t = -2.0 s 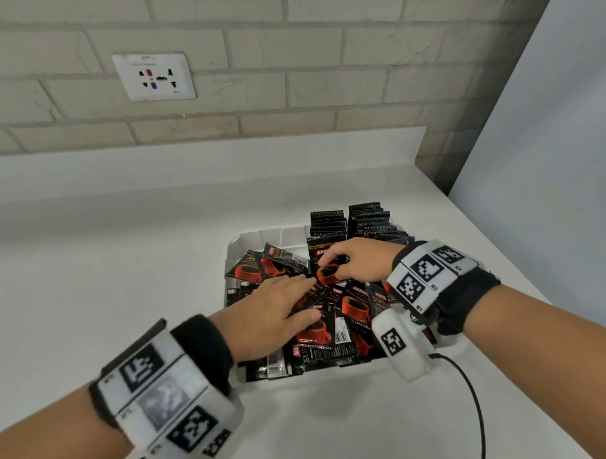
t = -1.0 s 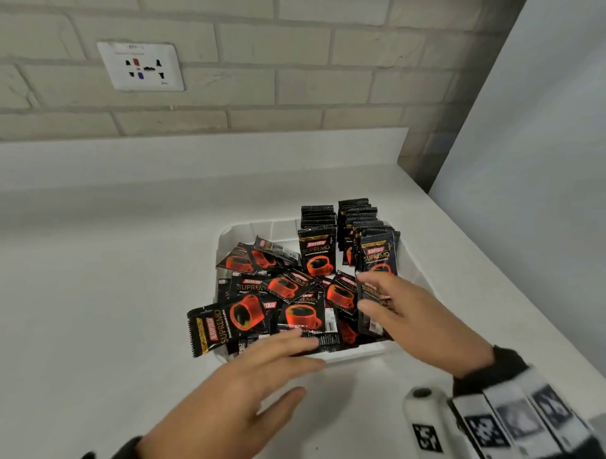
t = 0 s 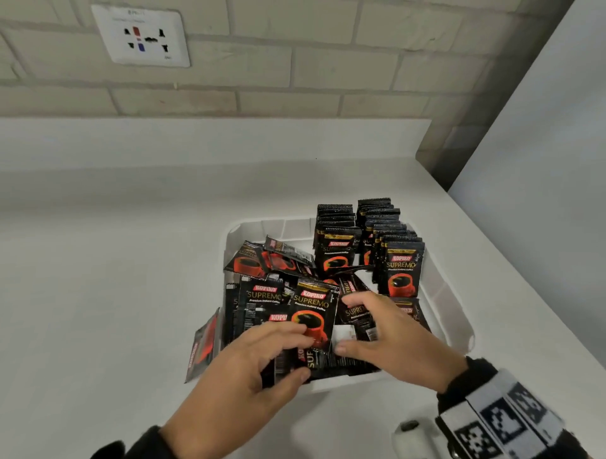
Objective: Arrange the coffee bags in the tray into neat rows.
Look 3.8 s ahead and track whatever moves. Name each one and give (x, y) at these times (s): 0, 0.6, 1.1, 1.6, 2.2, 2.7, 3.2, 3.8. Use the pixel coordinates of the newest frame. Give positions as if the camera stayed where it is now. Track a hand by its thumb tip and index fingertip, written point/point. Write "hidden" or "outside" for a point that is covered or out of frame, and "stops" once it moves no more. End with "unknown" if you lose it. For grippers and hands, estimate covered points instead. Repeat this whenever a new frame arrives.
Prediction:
bunch of black coffee sachets: (311, 331) (312, 327) (309, 325) (307, 325) (300, 319) (303, 320) (312, 317) (309, 317)
left hand: (320, 393)/(325, 325) (308, 380)/(320, 325) (298, 361)/(313, 330) (299, 358)/(312, 334) (291, 361)/(303, 332) (282, 351)/(300, 326) (307, 352)/(310, 289) (299, 347)/(299, 294)
right hand: (330, 342)/(334, 293) (334, 335)/(352, 271) (325, 344)/(325, 312) (317, 340)/(325, 286) (313, 342)/(324, 268) (308, 323)/(320, 273) (314, 285)/(308, 293) (304, 307)/(313, 282)

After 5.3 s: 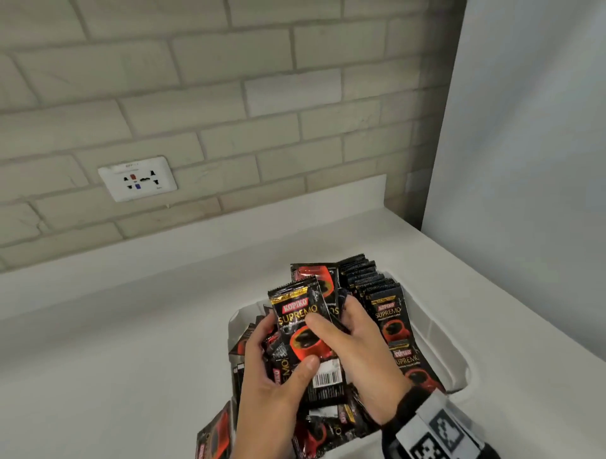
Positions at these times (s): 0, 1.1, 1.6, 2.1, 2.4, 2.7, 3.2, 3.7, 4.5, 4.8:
bunch of black coffee sachets: (305, 336) (304, 329) (280, 334) (269, 335) (266, 341) (267, 355) (293, 376) (290, 370) (264, 360) (264, 359)
black and red coffee sachet: hidden hidden hidden hidden hidden hidden hidden (312, 354) (346, 348) (328, 374)
left hand: (334, 358)/(286, 310) (342, 360)/(326, 318) (299, 342)/(291, 312) (310, 351)/(289, 306) (278, 330)/(275, 305) (321, 371)/(293, 330) (342, 424)/(310, 349) (303, 372)/(304, 341) (277, 360)/(273, 332) (273, 352)/(273, 326)
right hand: (305, 321)/(309, 303) (303, 277)/(299, 236) (315, 280)/(303, 262) (303, 321)/(278, 317) (285, 343)/(280, 315) (283, 338)/(274, 310) (291, 368)/(296, 315) (318, 320)/(309, 329) (337, 344)/(329, 322) (314, 371)/(330, 365)

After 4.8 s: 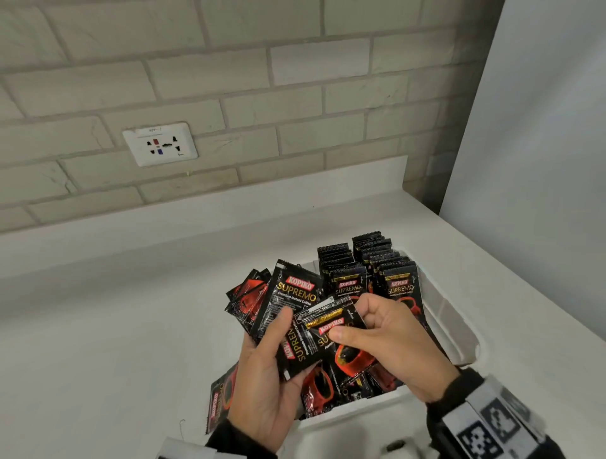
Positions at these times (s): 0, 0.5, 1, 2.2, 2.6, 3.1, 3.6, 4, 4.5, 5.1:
bunch of black coffee sachets: (279, 317) (274, 318) (280, 320) (296, 320) (298, 321) (286, 319) (250, 323) (253, 321) (275, 313) (289, 304)
black and red coffee sachet: (341, 336) (346, 349) (338, 364) (346, 341) (348, 347) (365, 354) (354, 297) stops
left hand: (290, 310)/(289, 289) (278, 310)/(282, 299) (299, 313)/(318, 305) (329, 337)/(333, 312) (339, 355)/(327, 313) (315, 346)/(303, 315) (280, 345)/(272, 314) (286, 342)/(271, 310) (299, 335)/(290, 303) (310, 327)/(304, 292)
right hand: (327, 332)/(343, 328) (329, 340)/(332, 326) (354, 366)/(331, 361) (337, 324)/(333, 311) (336, 327)/(349, 275) (353, 339)/(353, 336) (349, 285)/(347, 280) (346, 287)/(351, 275) (351, 286)/(353, 267) (395, 318)/(380, 336)

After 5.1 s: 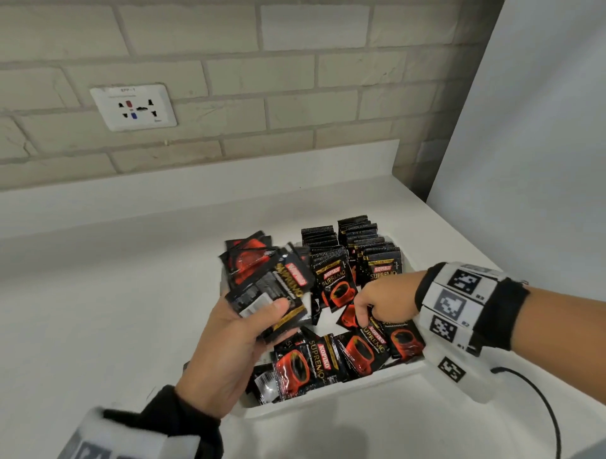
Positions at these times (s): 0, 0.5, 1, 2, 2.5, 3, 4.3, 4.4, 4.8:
bunch of black coffee sachets: (267, 286) (326, 268) (323, 266) (292, 307) (269, 313) (251, 308) (234, 297) (230, 293) (207, 275)
black coffee sachet with barcode: hidden hidden hidden (310, 307) (360, 276) (359, 288) hidden hidden (312, 338)
black and red coffee sachet: hidden hidden hidden hidden (308, 315) (286, 317) (296, 306) (293, 300) (360, 237)
left hand: (288, 310)/(284, 274) (341, 280)/(344, 259) (337, 278)/(338, 254) (323, 321)/(324, 291) (291, 312)/(287, 293) (267, 310)/(264, 293) (277, 310)/(271, 278) (274, 303)/(265, 273) (245, 283)/(242, 254)
right hand: (376, 303)/(360, 321) (387, 311)/(363, 335) (394, 320)/(374, 353) (332, 312)/(336, 304) (388, 283)/(382, 260) (395, 306)/(373, 291) (336, 332)/(317, 298) (327, 329)/(330, 275) (369, 237)/(380, 230)

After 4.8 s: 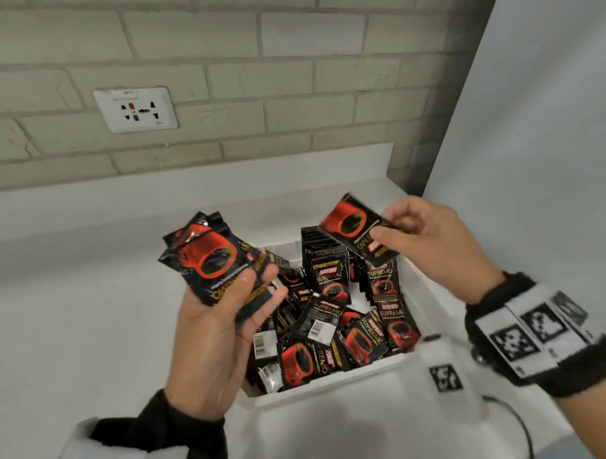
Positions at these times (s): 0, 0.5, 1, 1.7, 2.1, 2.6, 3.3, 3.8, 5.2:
bunch of black coffee sachets: (216, 267) (205, 278) (225, 277) (224, 283) (265, 295) (285, 293) (277, 292) (266, 284) (242, 289)
black and red coffee sachet: (360, 230) (337, 285) (340, 305) (337, 291) (340, 281) stops
black and red coffee sachet: hidden hidden hidden hidden hidden (324, 308) (326, 320) (311, 333) (384, 282)
left hand: (252, 275)/(248, 248) (241, 290)/(237, 263) (270, 295)/(258, 267) (255, 300)/(254, 272) (297, 321)/(290, 288) (296, 292)/(311, 292) (312, 317)/(307, 300) (304, 317)/(293, 286) (247, 284)/(265, 273)
right hand: (368, 232)/(378, 224) (338, 271)/(324, 268) (340, 293)/(323, 295) (325, 280)/(302, 270) (316, 259)/(316, 246) (318, 299)/(319, 291) (308, 305)/(316, 300) (297, 316)/(304, 305) (378, 275)/(362, 266)

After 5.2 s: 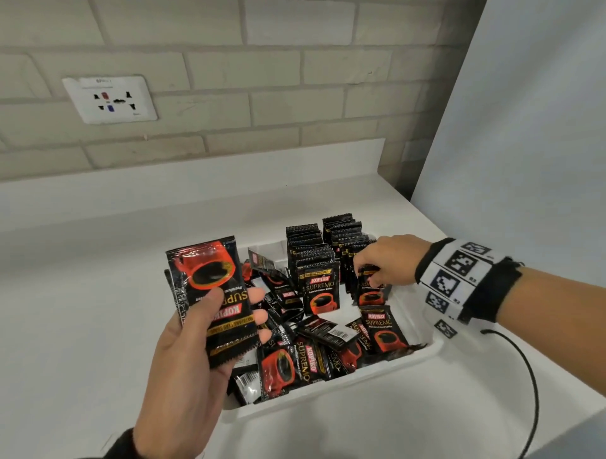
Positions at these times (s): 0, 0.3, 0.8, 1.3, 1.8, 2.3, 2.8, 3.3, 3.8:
bunch of black coffee sachets: (214, 298) (224, 302) (269, 299) (277, 297) (279, 302) (295, 304) (290, 313) (308, 300) (402, 259)
black and red coffee sachet: (370, 284) (371, 281) (370, 280) (371, 282) (368, 280) (371, 261) hidden hidden hidden
left hand: (218, 293)/(239, 280) (221, 291)/(251, 284) (266, 297)/(271, 281) (275, 297)/(273, 279) (280, 301)/(279, 280) (296, 298)/(298, 280) (280, 299)/(299, 291) (309, 299)/(315, 272) (370, 308)/(371, 286)
right hand: (364, 278)/(349, 267) (367, 273)/(354, 252) (373, 255)/(373, 235) (384, 260)/(388, 253) (366, 293)/(357, 285) (334, 300)/(331, 294) (338, 299)/(347, 260) (315, 301)/(322, 265) (412, 240)/(408, 233)

